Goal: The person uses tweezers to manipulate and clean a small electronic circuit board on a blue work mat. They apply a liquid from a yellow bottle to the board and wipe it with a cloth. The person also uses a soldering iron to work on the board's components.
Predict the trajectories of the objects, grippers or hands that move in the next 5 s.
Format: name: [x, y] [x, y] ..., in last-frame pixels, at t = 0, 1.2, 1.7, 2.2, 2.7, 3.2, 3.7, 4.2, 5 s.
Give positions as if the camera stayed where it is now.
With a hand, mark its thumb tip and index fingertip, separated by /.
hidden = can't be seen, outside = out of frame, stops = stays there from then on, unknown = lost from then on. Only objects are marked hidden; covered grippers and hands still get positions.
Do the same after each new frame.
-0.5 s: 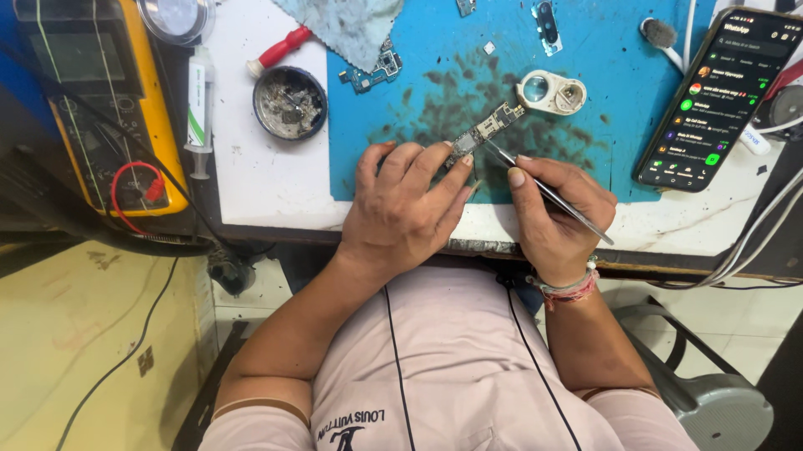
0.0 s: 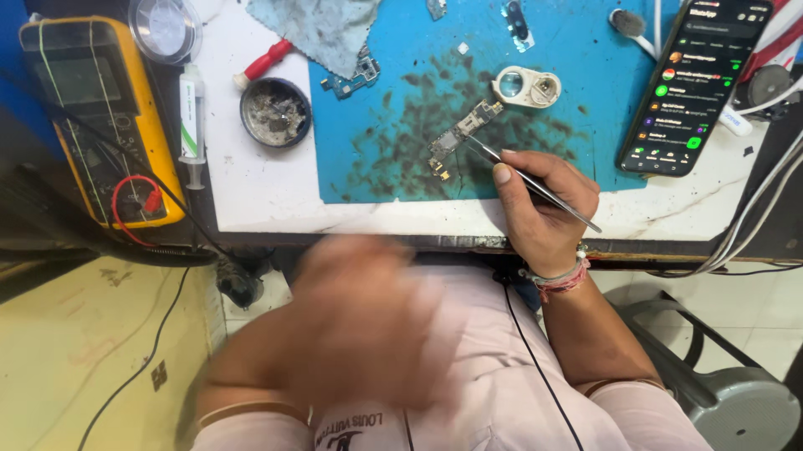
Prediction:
metal tweezers: [532, 183] [506, 138] [495, 152] [490, 155] [490, 155] [573, 83] [558, 26] stops
narrow phone circuit board: [462, 132] [462, 132] [462, 132] [459, 122] [460, 122] [456, 116] [447, 124] stops
left hand: [460, 284]/[459, 241] [386, 195]/[375, 165] [436, 199]/[426, 181] [444, 194]/[438, 162] [445, 191]/[439, 161] [449, 197]/[444, 163] [110, 45]/[70, 13] unknown
right hand: [498, 166]/[505, 152] [469, 154]/[482, 125] [469, 169]/[474, 152] [474, 174]/[478, 162] [474, 175]/[478, 165] [554, 101]/[574, 70] [471, 200]/[483, 174] [465, 211]/[470, 199] [608, 177]/[675, 157]

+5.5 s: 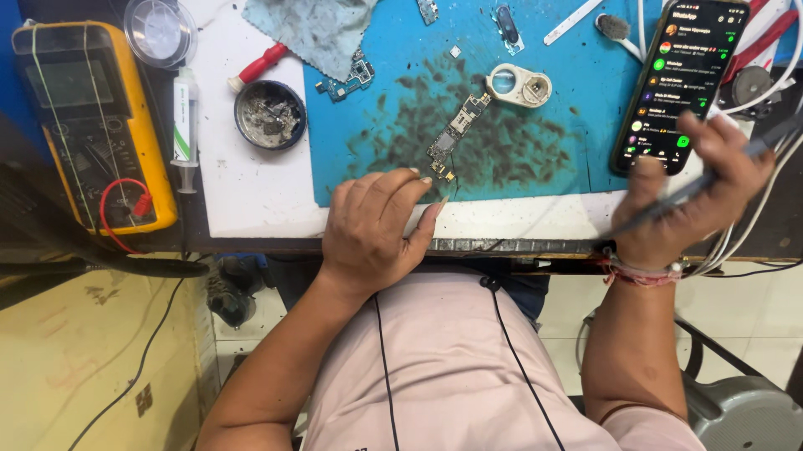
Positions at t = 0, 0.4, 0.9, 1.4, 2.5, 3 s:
dark corded soldering iron: [696, 185] [645, 218] [675, 188] [671, 191] [523, 228] [518, 231]
left hand: [434, 206]/[424, 178] [438, 193]/[417, 160] [437, 196]/[421, 166] [439, 197]/[422, 170] [438, 197]/[427, 174] [438, 198]/[429, 173]
right hand: [641, 166]/[704, 145] [625, 224]/[676, 173] [645, 162]/[671, 122] [646, 202]/[689, 151] [487, 196]/[500, 186] [479, 198]/[496, 192]

